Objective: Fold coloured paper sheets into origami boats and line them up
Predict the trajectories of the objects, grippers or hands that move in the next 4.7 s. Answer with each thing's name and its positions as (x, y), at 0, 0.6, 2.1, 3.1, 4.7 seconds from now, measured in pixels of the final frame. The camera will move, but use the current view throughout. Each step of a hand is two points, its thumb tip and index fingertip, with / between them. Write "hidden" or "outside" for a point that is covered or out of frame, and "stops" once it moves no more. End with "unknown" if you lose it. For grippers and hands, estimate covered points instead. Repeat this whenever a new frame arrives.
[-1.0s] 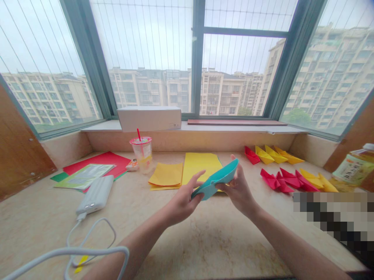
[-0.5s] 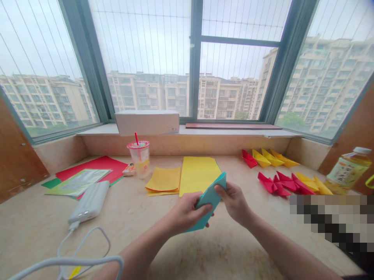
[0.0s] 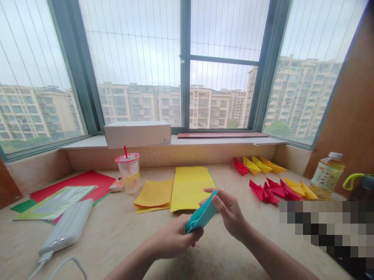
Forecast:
teal origami boat: (202, 212) (202, 218) (208, 188) (209, 190) (198, 219)
left hand: (205, 234)/(201, 243) (203, 224)/(202, 230) (197, 208)/(195, 228) (194, 205)/(191, 217) unknown
right hand: (213, 199)/(205, 198) (225, 203)/(211, 211) (206, 201)/(207, 227) (224, 181)/(217, 194) (200, 211)/(200, 219)

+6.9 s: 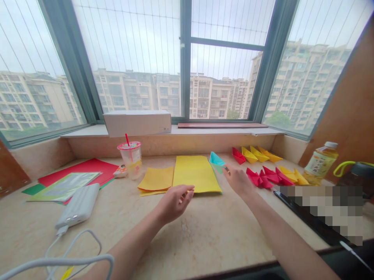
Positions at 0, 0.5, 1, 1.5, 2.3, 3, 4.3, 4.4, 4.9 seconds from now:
teal origami boat: (217, 162) (225, 158) (225, 156) (224, 154) (226, 157) stops
golden yellow square paper sheet: (157, 179) (157, 179) (157, 179) (157, 179) (157, 179) (162, 177) (195, 184) (197, 186) (195, 191)
left hand: (193, 193)/(196, 190) (192, 198)/(188, 209) (190, 198)/(185, 209) (190, 199)/(185, 210) (174, 184)/(175, 187) (160, 181)/(160, 184) (184, 181)/(187, 186) (185, 181)/(187, 188) (184, 180)/(187, 184)
right hand: (224, 170)/(223, 170) (226, 168)/(229, 164) unknown

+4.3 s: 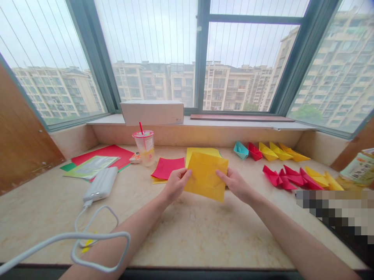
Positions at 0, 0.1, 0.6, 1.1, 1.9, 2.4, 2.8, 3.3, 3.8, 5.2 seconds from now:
golden yellow square paper sheet: (206, 176) (207, 178) (205, 182) (212, 167) (203, 171) (208, 181) (208, 179) stops
left hand: (194, 171)/(197, 177) (195, 172)/(197, 179) (194, 170)/(197, 175) (199, 183)/(201, 175) (197, 174)/(198, 175) (195, 171)/(191, 158) (194, 171)/(192, 163) (195, 173)/(191, 159) (190, 168)/(196, 170) (191, 167)/(191, 159)
right hand: (217, 171)/(211, 170) (217, 170)/(213, 167) (218, 176)/(213, 171) (225, 162)/(222, 159) (220, 166)/(214, 164) (221, 167)/(224, 155) (220, 167)/(222, 161) (220, 167)/(219, 161) (220, 168)/(219, 161) (220, 168)/(224, 155)

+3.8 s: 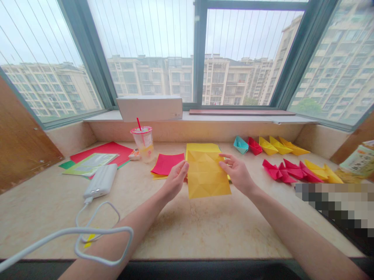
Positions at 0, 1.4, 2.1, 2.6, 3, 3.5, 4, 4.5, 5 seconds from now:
golden yellow square paper sheet: (207, 174) (206, 173) (204, 174) (204, 172) (205, 174) (204, 178) (202, 182) (206, 186) (206, 177)
left hand: (189, 163)/(195, 166) (191, 163)/(191, 154) (191, 165)/(192, 163) (191, 165)/(188, 153) (192, 166)/(192, 161) (190, 165)/(191, 163) (185, 170)/(190, 172) (196, 172)/(196, 164) (198, 175)/(194, 167)
right hand: (219, 162)/(218, 156) (219, 163)/(223, 150) (219, 162)/(217, 162) (220, 162)/(218, 156) (220, 163)/(218, 162) (220, 165)/(215, 163) (226, 166)/(220, 167) (211, 174)/(211, 177) (217, 169)/(216, 169)

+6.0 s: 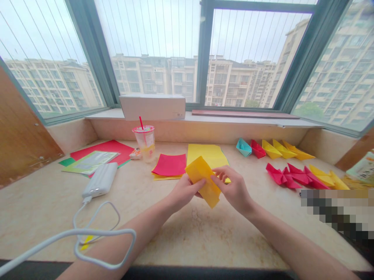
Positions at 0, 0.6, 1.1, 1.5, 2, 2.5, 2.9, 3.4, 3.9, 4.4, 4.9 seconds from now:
golden yellow square paper sheet: (205, 181) (201, 182) (203, 199) (201, 200) (201, 204) (204, 216) (203, 218) (201, 199) (205, 200) (206, 189) (210, 187)
left hand: (209, 180)/(209, 178) (203, 173)/(202, 171) (210, 194)/(213, 191) (210, 200)/(211, 198) (210, 202)/(209, 200) (210, 220)/(213, 213) (210, 219)/(212, 214) (209, 189)/(209, 196) (210, 184)/(212, 190) (206, 175)/(210, 177) (209, 183)/(211, 178)
right hand: (212, 176)/(212, 173) (210, 178)/(207, 168) (210, 178)/(211, 181) (215, 184)/(207, 171) (214, 192)/(205, 183) (213, 199)/(207, 195) (207, 202)/(207, 197) (214, 186)/(205, 181) (212, 188)/(201, 181) (217, 181)/(210, 165) (220, 182)/(205, 177)

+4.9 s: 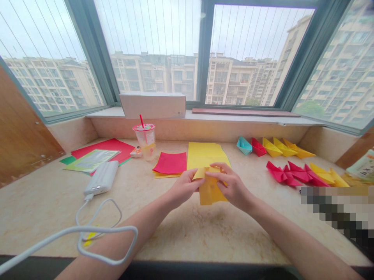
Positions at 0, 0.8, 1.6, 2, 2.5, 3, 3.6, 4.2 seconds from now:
golden yellow square paper sheet: (210, 185) (215, 186) (216, 184) (210, 175) (207, 174) (208, 175) (206, 171) (207, 175)
left hand: (210, 180)/(212, 175) (209, 177)/(209, 177) (211, 180)/(209, 169) (203, 170)/(199, 161) (202, 170)/(195, 159) (203, 173)/(200, 162) (202, 170)/(194, 157) (207, 173)/(203, 167)
right hand: (220, 180)/(205, 175) (223, 170)/(216, 165) (220, 168)/(223, 163) (222, 165)/(221, 160) (217, 170)/(217, 157) (216, 170)/(218, 161) (216, 171)/(217, 174) (212, 177)/(208, 170)

